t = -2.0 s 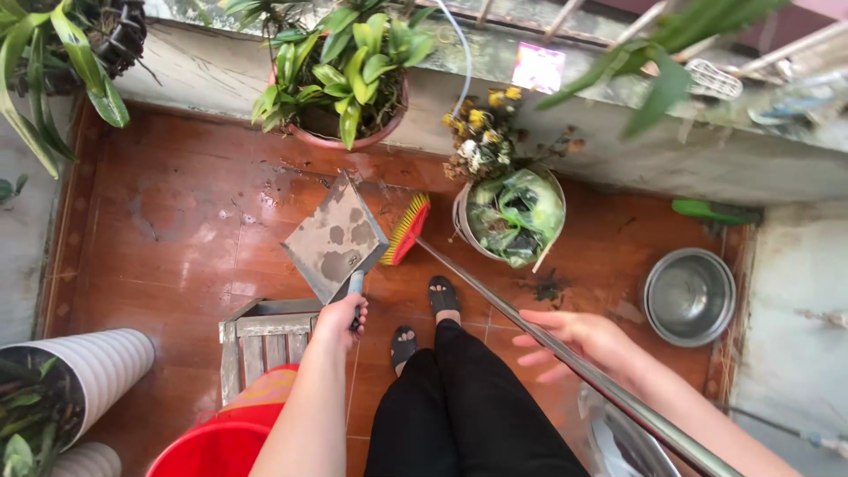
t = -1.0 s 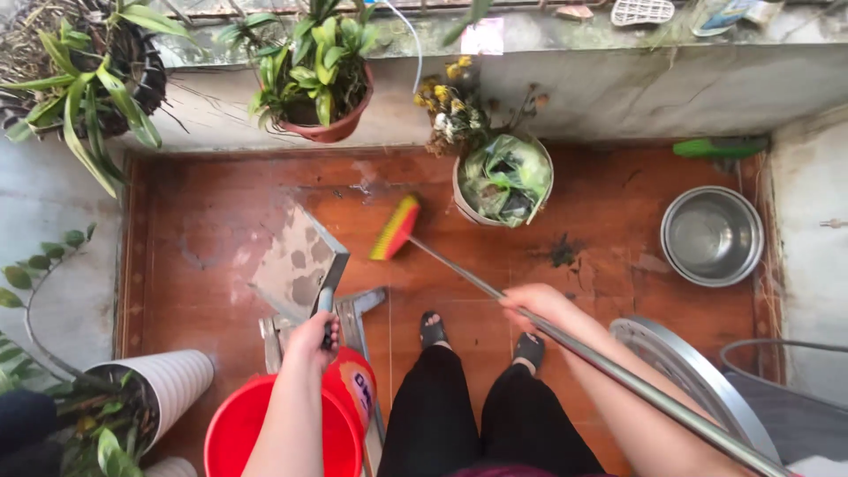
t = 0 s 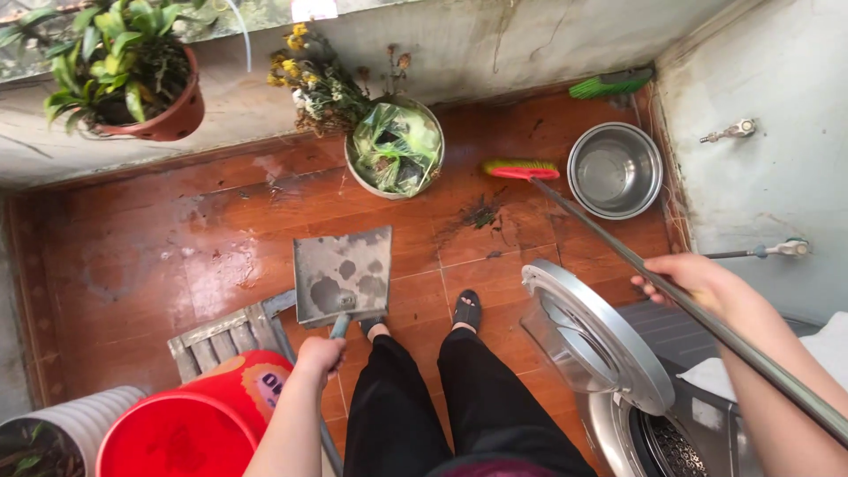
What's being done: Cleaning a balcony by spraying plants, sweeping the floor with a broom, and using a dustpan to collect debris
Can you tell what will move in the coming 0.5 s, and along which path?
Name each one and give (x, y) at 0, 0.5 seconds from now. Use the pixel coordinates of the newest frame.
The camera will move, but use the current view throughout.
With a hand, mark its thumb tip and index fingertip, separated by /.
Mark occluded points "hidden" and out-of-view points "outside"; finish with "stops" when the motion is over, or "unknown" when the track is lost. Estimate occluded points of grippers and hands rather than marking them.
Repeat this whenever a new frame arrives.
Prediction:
gray metal dustpan: (343, 277) (370, 290)
red broom with yellow bristles and metal handle: (534, 182) (487, 223)
right hand: (645, 264)/(634, 273) (570, 314)/(566, 298)

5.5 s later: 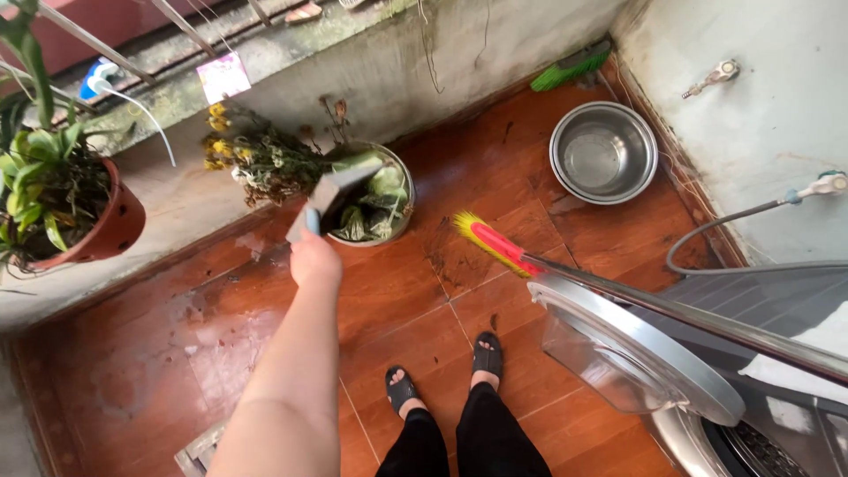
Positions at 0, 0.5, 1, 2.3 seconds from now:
gray metal dustpan: (334, 192) (314, 186) (286, 225) (381, 435)
red broom with yellow bristles and metal handle: hidden hidden (504, 247) (450, 403)
left hand: (315, 250)/(304, 237) (292, 252)/(277, 232) (311, 328)/(307, 321) outside

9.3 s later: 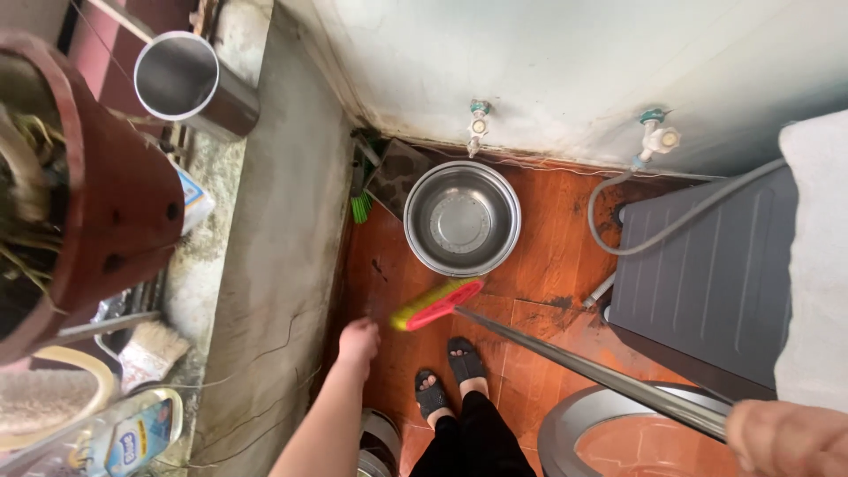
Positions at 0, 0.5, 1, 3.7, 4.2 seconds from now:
red broom with yellow bristles and metal handle: hidden (424, 307) (395, 205) (373, 187) (373, 187)
nested stainless steel basins: (462, 219) (462, 219) (462, 219) (517, 236) (514, 233)
left hand: (376, 324)/(371, 321) (510, 358)/(496, 302) (410, 251)/(406, 248) (346, 146)/(343, 138) (377, 195)/(369, 200)

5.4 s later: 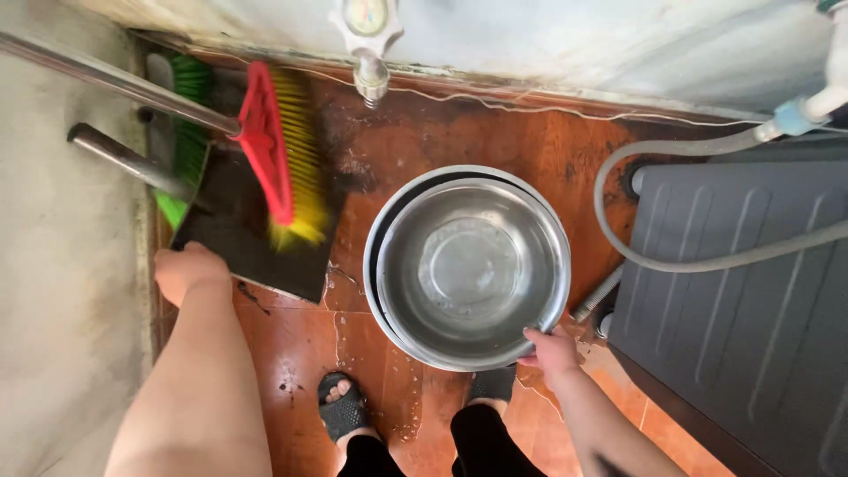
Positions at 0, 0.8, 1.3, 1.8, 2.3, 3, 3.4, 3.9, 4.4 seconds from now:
gray metal dustpan: (252, 232) (279, 374) (198, 451) (189, 467) (270, 397) stops
nested stainless steel basins: (466, 268) (470, 270) (478, 303) (487, 290) (490, 292) (472, 330) (513, 428) outside outside
left hand: (186, 254)/(177, 261) (302, 418)/(290, 429) outside outside outside (408, 387)/(389, 368) outside/(410, 471) outside outside
right hand: (526, 330)/(537, 330) (525, 333)/(530, 324) (525, 375)/(529, 373) (527, 366)/(531, 368) (533, 369)/(536, 367) (525, 394)/(536, 393) outside outside outside

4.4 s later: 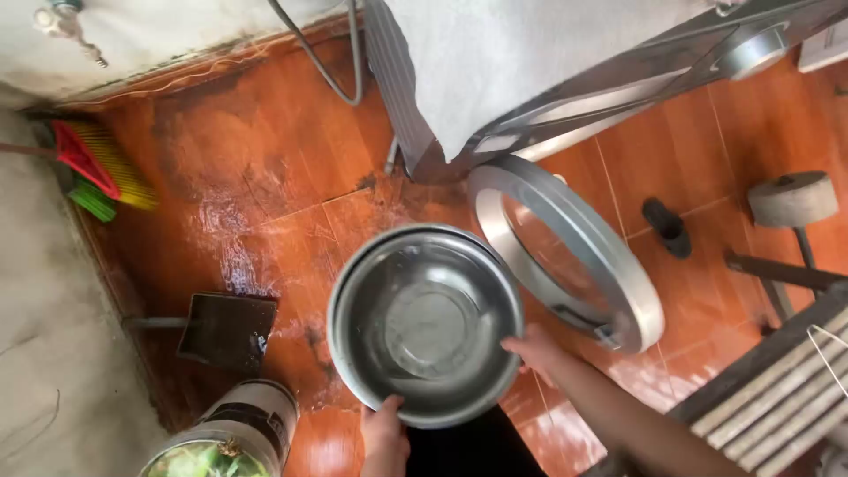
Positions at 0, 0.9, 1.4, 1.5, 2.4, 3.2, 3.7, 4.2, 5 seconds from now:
nested stainless steel basins: (425, 325) (495, 341) (456, 360) (442, 363) (377, 378) (320, 276) (268, 155) (158, 124) (191, 109)
left hand: (402, 398)/(388, 390) (459, 387)/(453, 381) (459, 417)/(461, 417) (456, 420)/(459, 418) (449, 420)/(446, 419) (353, 343)/(366, 350) (227, 408)/(223, 404) (105, 299)/(80, 297) outside
right hand: (502, 343)/(500, 345) (552, 366)/(552, 361) (478, 346)/(488, 350) (464, 343)/(474, 335) (369, 393)/(344, 352) (337, 239)/(333, 197) (271, 141)/(245, 98) (158, 95)/(133, 95) (207, 74)/(208, 68)

